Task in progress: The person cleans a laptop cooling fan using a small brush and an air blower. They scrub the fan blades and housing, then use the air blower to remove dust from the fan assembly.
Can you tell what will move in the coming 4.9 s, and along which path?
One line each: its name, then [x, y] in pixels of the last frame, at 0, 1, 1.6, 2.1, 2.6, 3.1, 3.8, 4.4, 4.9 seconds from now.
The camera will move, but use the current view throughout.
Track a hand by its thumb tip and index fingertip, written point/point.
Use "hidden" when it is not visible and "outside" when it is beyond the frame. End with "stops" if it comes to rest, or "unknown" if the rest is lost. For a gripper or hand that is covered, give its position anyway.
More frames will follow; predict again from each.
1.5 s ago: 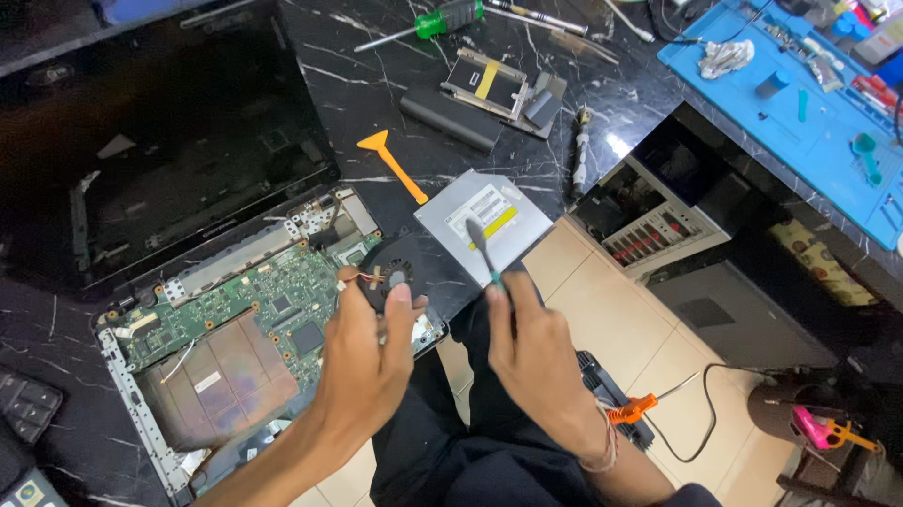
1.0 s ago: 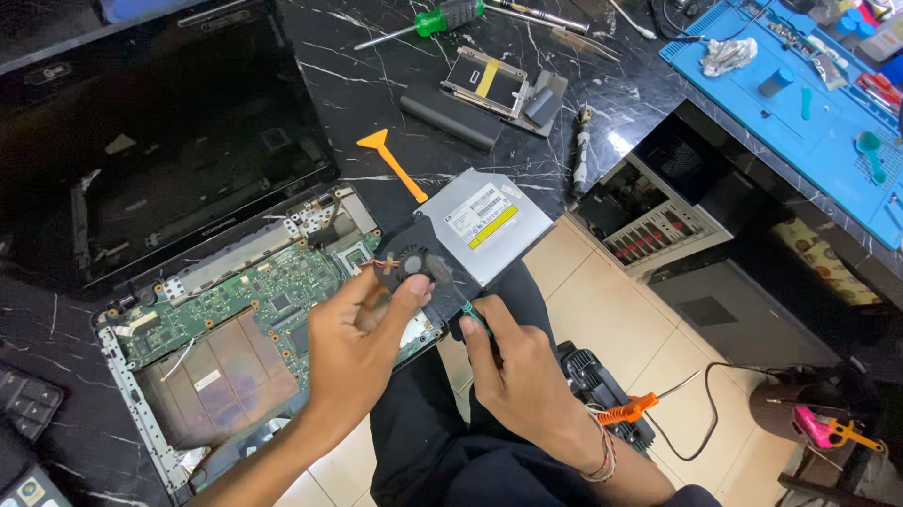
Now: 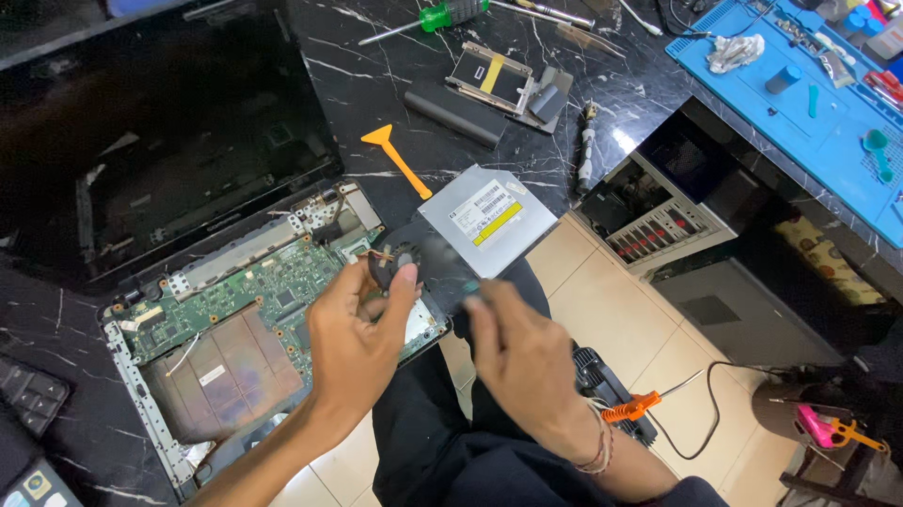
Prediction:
black laptop cooling fan: [404, 259] [402, 269] [416, 276] [412, 268] [418, 275] [417, 271] [417, 271] [415, 272] [415, 265]
small teal and black brush: [471, 286] [482, 281] [462, 315] [471, 302] [463, 312] [476, 294] [476, 297] [461, 305] [477, 304]
left hand: [406, 275]/[408, 276] [409, 288]/[413, 282] [420, 294]/[423, 286] [422, 286]/[414, 285] [422, 291]/[412, 294] [420, 290]/[409, 289] [421, 290]/[413, 286] [420, 296]/[407, 288] [421, 288]/[400, 277]
right hand: [474, 307]/[475, 297] [482, 305]/[493, 319] [466, 335]/[477, 346] [465, 318]/[474, 318] [468, 319]/[482, 366] [471, 311]/[474, 310] [476, 308]/[473, 327] [463, 311]/[477, 351] [479, 315]/[484, 347]

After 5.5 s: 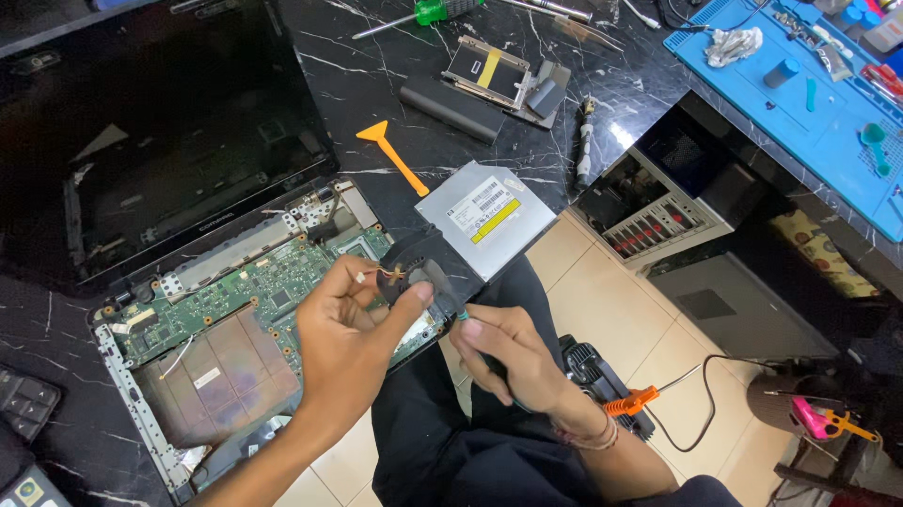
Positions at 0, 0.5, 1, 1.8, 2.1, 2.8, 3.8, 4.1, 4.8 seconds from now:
small teal and black brush: [461, 314] [475, 284] [456, 297] [459, 303] [487, 280] [470, 303] [452, 315] [454, 295] [484, 295]
left hand: [422, 290]/[387, 298] [410, 282]/[369, 299] [418, 289]/[403, 272] [427, 295]/[431, 288] [421, 287]/[410, 285] [421, 285]/[413, 266] [419, 289]/[416, 296] [422, 295]/[417, 291] [424, 293]/[405, 307]
right hand: [463, 321]/[474, 367] [475, 300]/[486, 331] [456, 311]/[465, 325] [459, 311]/[478, 348] [486, 296]/[488, 320] [472, 311]/[466, 351] [456, 320]/[480, 372] [457, 304]/[468, 333] [483, 306]/[494, 352]

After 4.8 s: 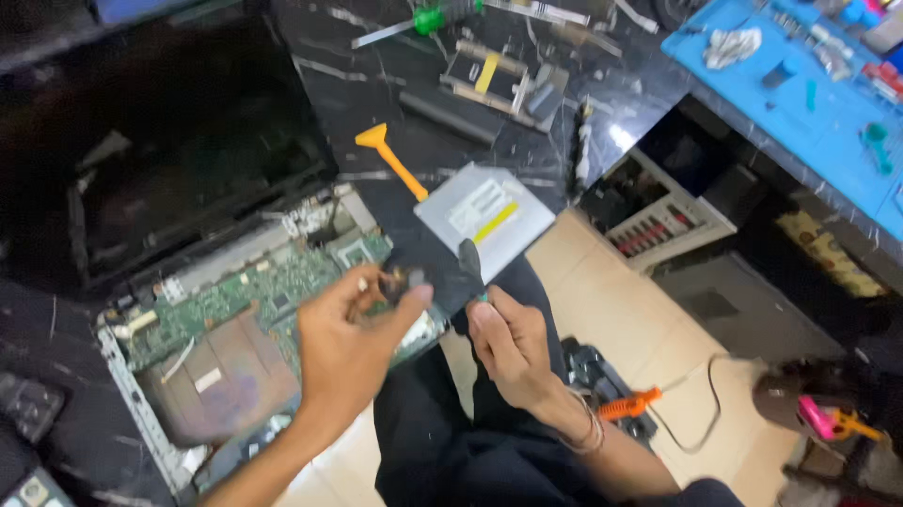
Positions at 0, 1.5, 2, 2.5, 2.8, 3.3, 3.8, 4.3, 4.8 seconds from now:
black laptop cooling fan: [415, 273] [417, 277] [413, 278] [417, 272] [404, 271] [408, 283] [407, 281] [395, 272] [397, 278]
small teal and black brush: [481, 293] [466, 312] [468, 314] [463, 305] [447, 322] [456, 309] [455, 307] [456, 321] [446, 311]
left hand: [421, 292]/[402, 305] [427, 294]/[420, 290] [420, 287]/[419, 280] [416, 291]/[415, 271] [406, 288]/[410, 275] [412, 299]/[408, 294] [409, 297]/[420, 293] [398, 289]/[388, 302] [400, 295]/[389, 300]
right hand: [480, 303]/[492, 349] [469, 325]/[473, 358] [470, 324]/[481, 356] [465, 315]/[486, 345] [450, 330]/[481, 358] [458, 319]/[488, 348] [457, 321]/[470, 338] [459, 334]/[472, 351] [447, 321]/[472, 347]

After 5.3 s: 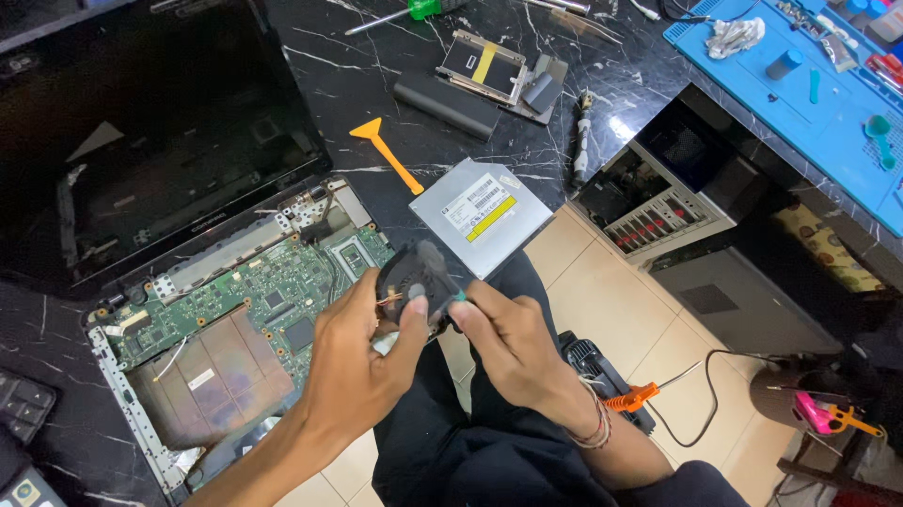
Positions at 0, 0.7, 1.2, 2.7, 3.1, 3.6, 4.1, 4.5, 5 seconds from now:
black laptop cooling fan: [415, 283] [402, 284] [397, 281] [395, 269] [392, 278] [396, 272] [399, 269] stops
small teal and black brush: [459, 294] [444, 314] [449, 318] [448, 298] [445, 310] [440, 297] [440, 302] [441, 304] [468, 281]
left hand: [418, 302]/[405, 314] [405, 303]/[403, 292] [399, 297]/[394, 295] [399, 284]/[394, 292] [396, 292]/[398, 290] [403, 294]/[392, 268] [400, 289]/[401, 293] [406, 289]/[378, 285] [411, 287]/[400, 275]
right hand: [459, 304]/[478, 333] [445, 323]/[472, 356] [448, 327]/[479, 357] [448, 312]/[464, 316] [445, 317]/[463, 361] [442, 306]/[441, 330] [431, 300]/[435, 330] [435, 308]/[444, 343] [459, 285]/[465, 314]

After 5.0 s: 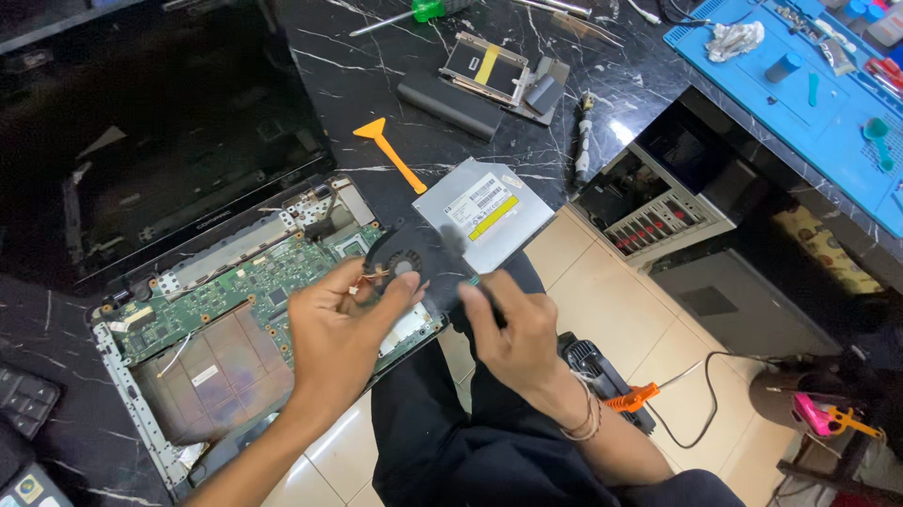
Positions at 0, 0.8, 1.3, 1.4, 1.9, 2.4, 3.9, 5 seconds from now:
black laptop cooling fan: [404, 262] [406, 265] [422, 266] [423, 260] [462, 218] [472, 182] [430, 145] [639, 267]
small teal and black brush: [471, 279] [461, 294] [482, 270] [480, 277] [525, 226] [531, 186] [433, 106] hidden
left hand: [415, 285]/[404, 273] [427, 282]/[413, 290] [432, 280]/[420, 282] [433, 274]/[433, 266] [469, 232]/[464, 215] [476, 194]/[454, 174] [425, 163]/[411, 135] [636, 292]/[652, 261]
right hand: [463, 283]/[469, 312] [454, 301]/[460, 333] [493, 278]/[474, 311] [492, 292]/[468, 312] [542, 253]/[517, 240] [530, 198]/[525, 176] [461, 150]/[457, 136] [670, 279]/[674, 253]

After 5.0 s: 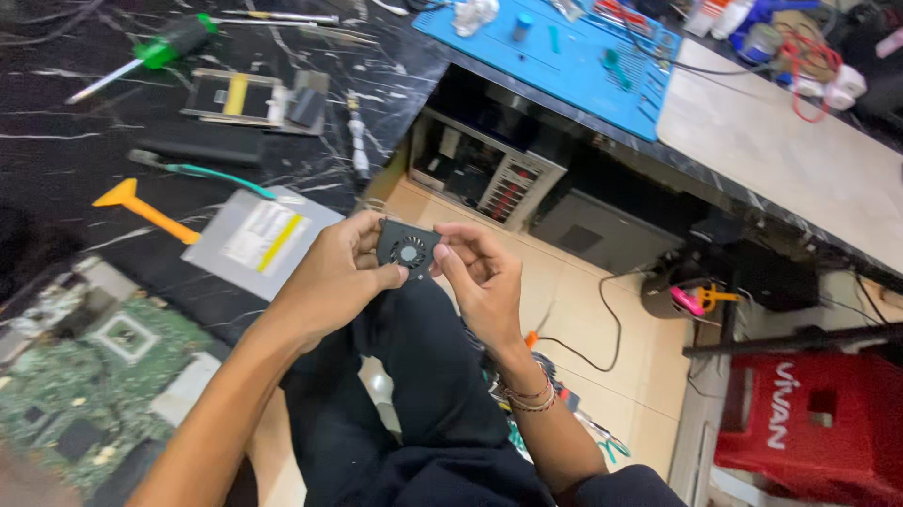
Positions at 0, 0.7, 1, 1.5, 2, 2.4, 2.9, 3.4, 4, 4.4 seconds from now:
black laptop cooling fan: [408, 249] [569, 297] [576, 302] [563, 316] [550, 324] [530, 328] [532, 327] [550, 326] [542, 328] [535, 328]
orange air blow gun with coiled teal hose: [531, 339] [531, 339] [531, 339] [531, 339] [531, 339] [531, 339] [575, 369] [579, 406] [587, 400] [577, 403]
left hand: [405, 275]/[417, 241] [570, 306]/[577, 284] [577, 314]/[580, 294] [566, 326]/[566, 310] [551, 332]/[551, 319] [531, 337]/[528, 326] [533, 335]/[530, 323] [552, 334]/[547, 322] [543, 335]/[538, 325] [535, 335]/[529, 323]
right hand: [442, 250]/[438, 226] [596, 302]/[595, 283] [612, 314]/[607, 296] [586, 334]/[584, 322] [569, 340]/[570, 325] [519, 358]/[548, 327] [562, 361]/[554, 356] [566, 410]/[561, 420] [575, 409]/[568, 421] [562, 411]/[557, 428]

